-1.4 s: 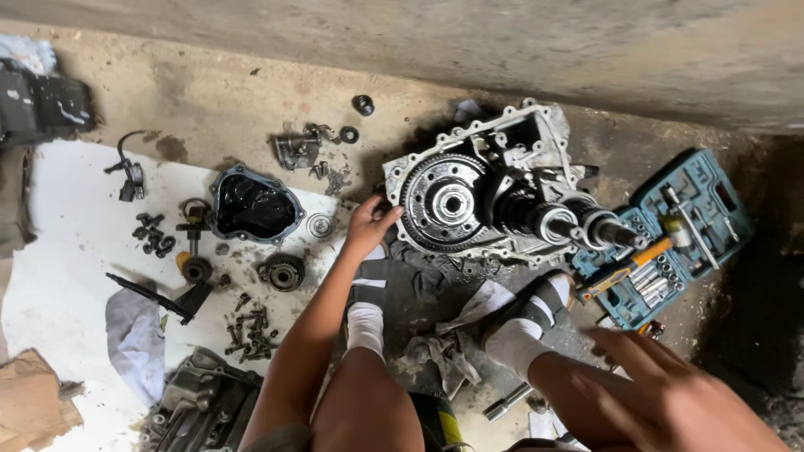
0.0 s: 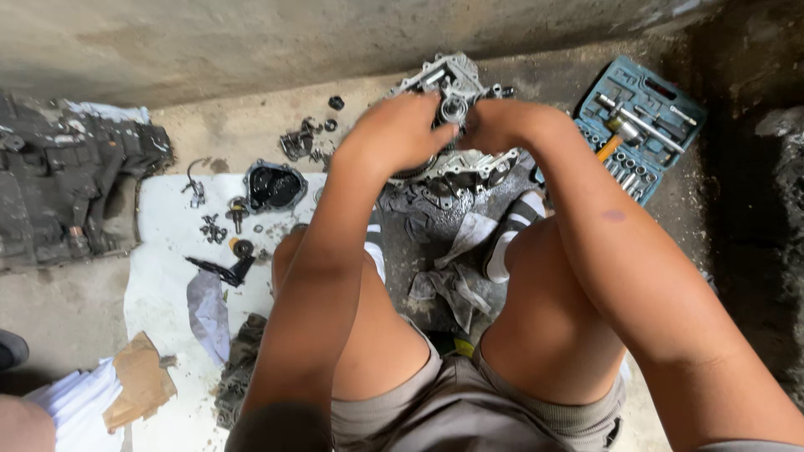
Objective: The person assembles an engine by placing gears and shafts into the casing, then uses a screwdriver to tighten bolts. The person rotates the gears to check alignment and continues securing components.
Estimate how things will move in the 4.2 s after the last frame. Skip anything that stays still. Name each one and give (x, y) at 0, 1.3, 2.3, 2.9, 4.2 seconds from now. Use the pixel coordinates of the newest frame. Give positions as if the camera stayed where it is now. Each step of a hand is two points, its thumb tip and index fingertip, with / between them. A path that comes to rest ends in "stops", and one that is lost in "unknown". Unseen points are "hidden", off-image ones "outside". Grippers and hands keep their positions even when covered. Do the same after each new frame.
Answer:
open silver gearbox casing with gears and shafts: (450, 132) (405, 159) (373, 170) (377, 169) (424, 159)
left hand: (447, 134)/(423, 120) (374, 144)/(358, 129) (338, 154)/(337, 146) (354, 147)/(353, 138) (392, 159)/(375, 149)
right hand: (459, 153)/(478, 147) (418, 177)/(435, 170) (463, 113)/(471, 120) (459, 114)/(465, 120) (466, 137)/(477, 129)

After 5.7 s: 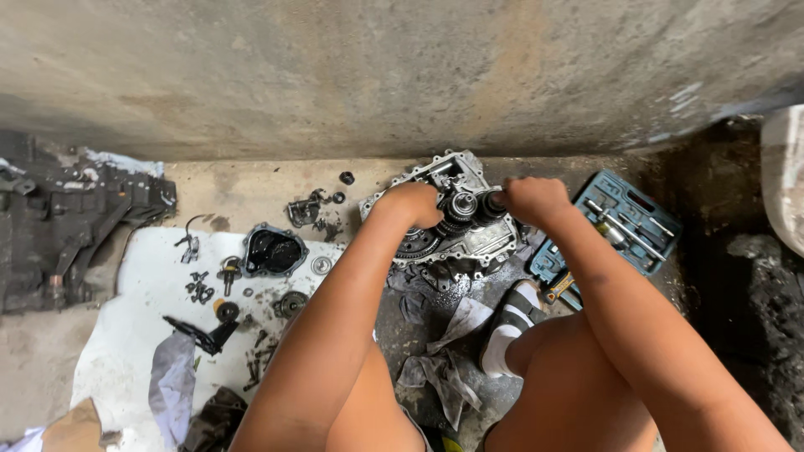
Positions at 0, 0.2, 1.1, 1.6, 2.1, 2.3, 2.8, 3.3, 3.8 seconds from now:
open silver gearbox casing with gears and shafts: (442, 213) (444, 213) (437, 220) (448, 222) (446, 220) (443, 222) (446, 220) (451, 221) (691, 352)
left hand: (437, 218)/(425, 209) (431, 215)/(420, 207) (413, 217)/(400, 210) (416, 221)/(397, 216) (419, 219)/(400, 214) (417, 219)/(400, 213) (417, 220)/(399, 216) (419, 219)/(403, 207) (465, 354)/(445, 271)
right hand: (496, 197)/(514, 195) (497, 197)/(512, 197) (497, 203)/(510, 204) (497, 202)/(513, 205) (496, 201)/(512, 204) (496, 203)/(510, 207) (497, 203)/(512, 208) (496, 203)/(512, 207) (645, 211)/(652, 207)

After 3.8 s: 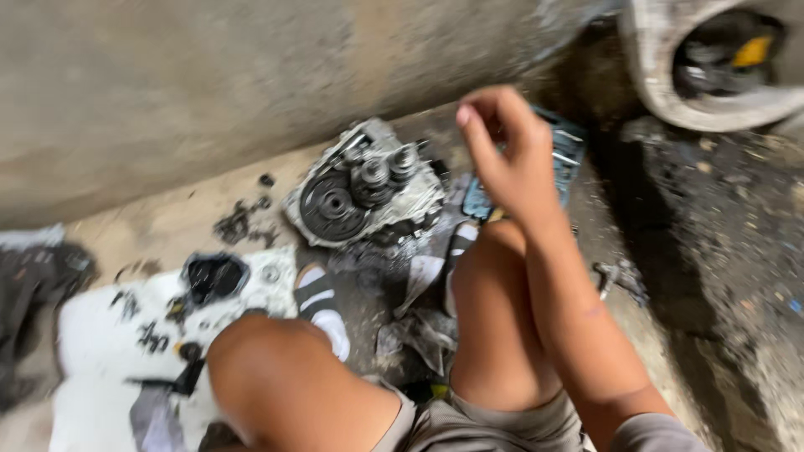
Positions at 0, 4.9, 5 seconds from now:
open silver gearbox casing with gears and shafts: (367, 192) (346, 200) (342, 203)
left hand: (90, 233)/(16, 167) (335, 182)/(322, 175) (335, 192)/(321, 188)

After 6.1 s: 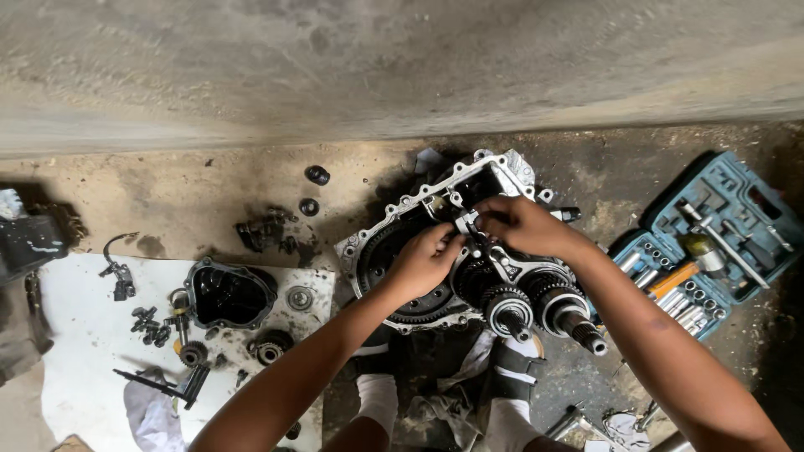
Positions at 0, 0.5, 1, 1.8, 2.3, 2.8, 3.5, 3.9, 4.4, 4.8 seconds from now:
left hand: (463, 239)/(456, 231) (470, 231)/(455, 219) (469, 227)/(453, 213) (469, 222)/(454, 214) (471, 222)/(459, 213) (470, 218)/(456, 212) (383, 248)/(373, 236) (356, 283)/(350, 278) (355, 267)/(328, 263) (359, 246)/(329, 245)
right hand: (486, 224)/(477, 214) (473, 230)/(469, 223) (469, 224)/(464, 219) (470, 228)/(461, 222) (521, 212)/(511, 212) (557, 219)/(545, 217) (561, 202)/(559, 199) (543, 203)/(546, 208) (547, 237)/(559, 250) (548, 238)/(560, 247)

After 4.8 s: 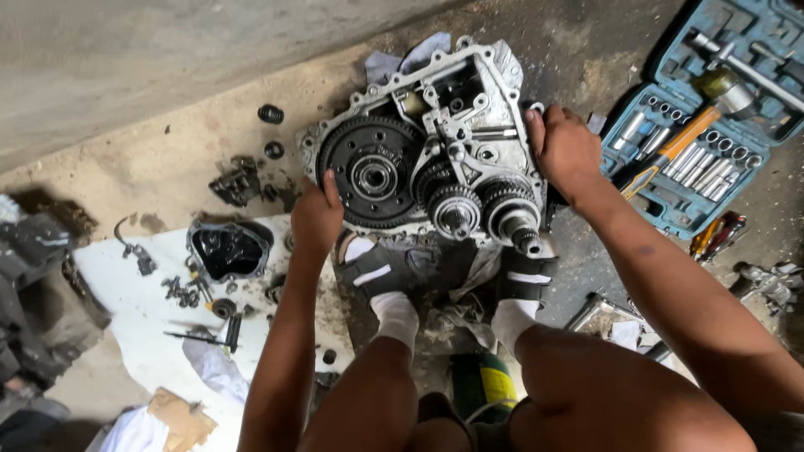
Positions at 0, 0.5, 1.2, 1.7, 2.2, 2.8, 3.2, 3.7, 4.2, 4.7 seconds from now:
open silver gearbox casing with gears and shafts: (425, 151) (428, 161) (436, 165) (436, 170) (438, 171) (436, 175) (437, 176) (449, 167) stops
left hand: (331, 169)/(308, 177) (335, 167)/(307, 163) (337, 176)/(306, 159) (439, 138)/(439, 133) (433, 147)/(437, 137) (422, 150)/(425, 141) (423, 151)/(427, 136) (423, 165)/(415, 158) (429, 217)/(428, 203) (438, 213)/(437, 203)
right hand: (527, 109)/(547, 119) (531, 130)/(548, 146) (534, 140)/(545, 141) (471, 147)/(463, 149) (449, 154)/(446, 155) (445, 153)/(443, 158) (444, 154)/(444, 160) (469, 217)/(473, 211) (461, 221)/(461, 209) (460, 219)/(463, 209)

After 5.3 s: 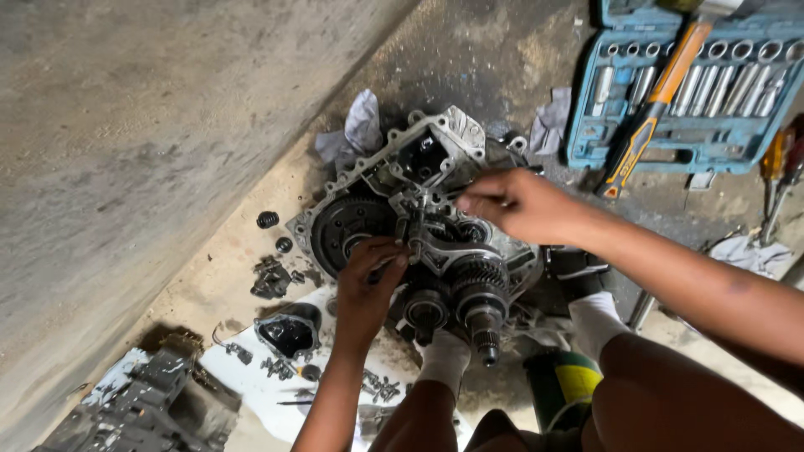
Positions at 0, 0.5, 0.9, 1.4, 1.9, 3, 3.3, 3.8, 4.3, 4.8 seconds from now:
left hand: (405, 260)/(405, 252) (408, 260)/(406, 251) (378, 234)/(380, 224) (390, 215)/(389, 200) (377, 227)/(381, 218) (366, 211)/(361, 214) (366, 211)/(359, 216) (321, 277)/(329, 265) (323, 276)/(344, 268) (302, 261)/(318, 243)
right hand: (468, 211)/(461, 214) (481, 259)/(475, 247) (457, 218)/(454, 211) (493, 161)/(496, 161) (507, 147)/(502, 139) (435, 221)/(414, 201) (476, 170)/(460, 160) (464, 161)/(476, 140) (432, 137)/(435, 122) (449, 145)/(468, 151)

